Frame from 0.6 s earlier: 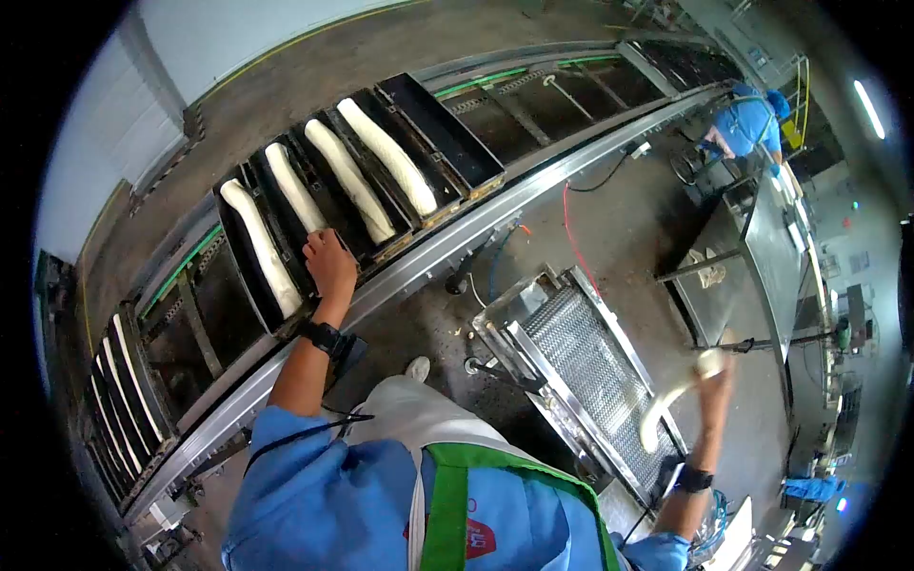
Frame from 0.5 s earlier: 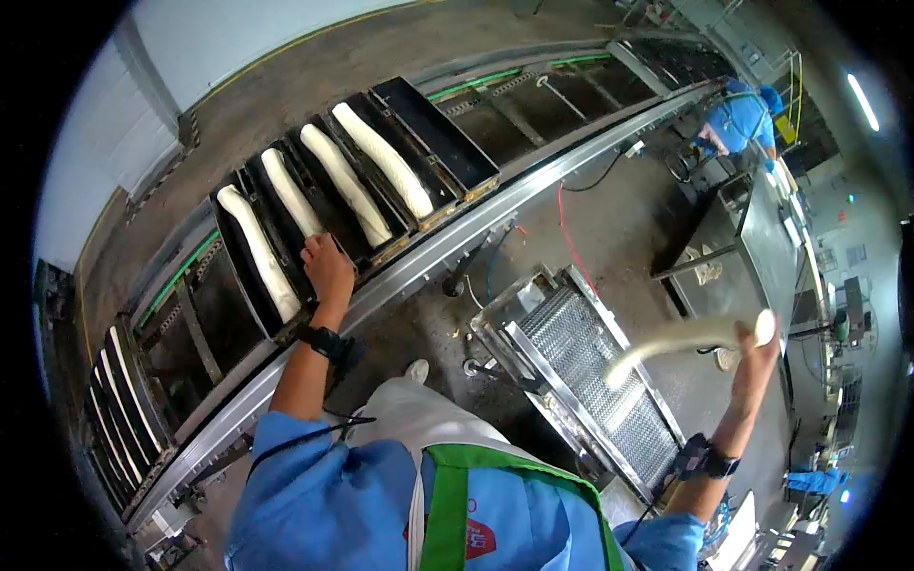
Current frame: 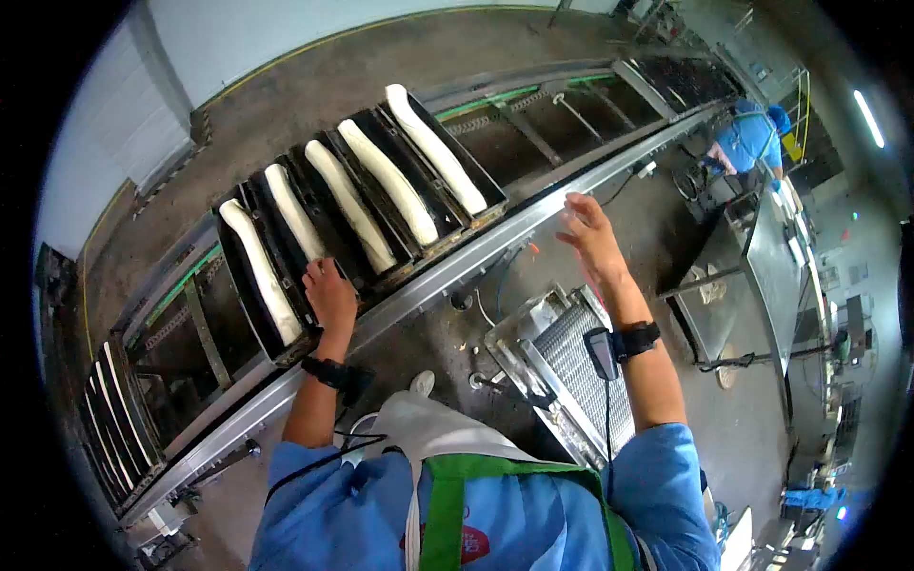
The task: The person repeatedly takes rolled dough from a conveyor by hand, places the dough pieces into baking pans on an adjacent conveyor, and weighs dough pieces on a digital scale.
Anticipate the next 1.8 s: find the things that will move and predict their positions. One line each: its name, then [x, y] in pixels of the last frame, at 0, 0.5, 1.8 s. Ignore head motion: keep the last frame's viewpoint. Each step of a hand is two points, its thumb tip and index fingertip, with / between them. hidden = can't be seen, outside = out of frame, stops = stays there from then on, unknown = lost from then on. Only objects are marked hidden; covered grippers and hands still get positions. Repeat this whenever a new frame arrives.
left hand: [334, 278]/[328, 261] [406, 211]/[415, 198] [593, 358]/[601, 349]
right hand: [565, 217]/[568, 197] [617, 386]/[612, 383] [645, 415]/[649, 406]

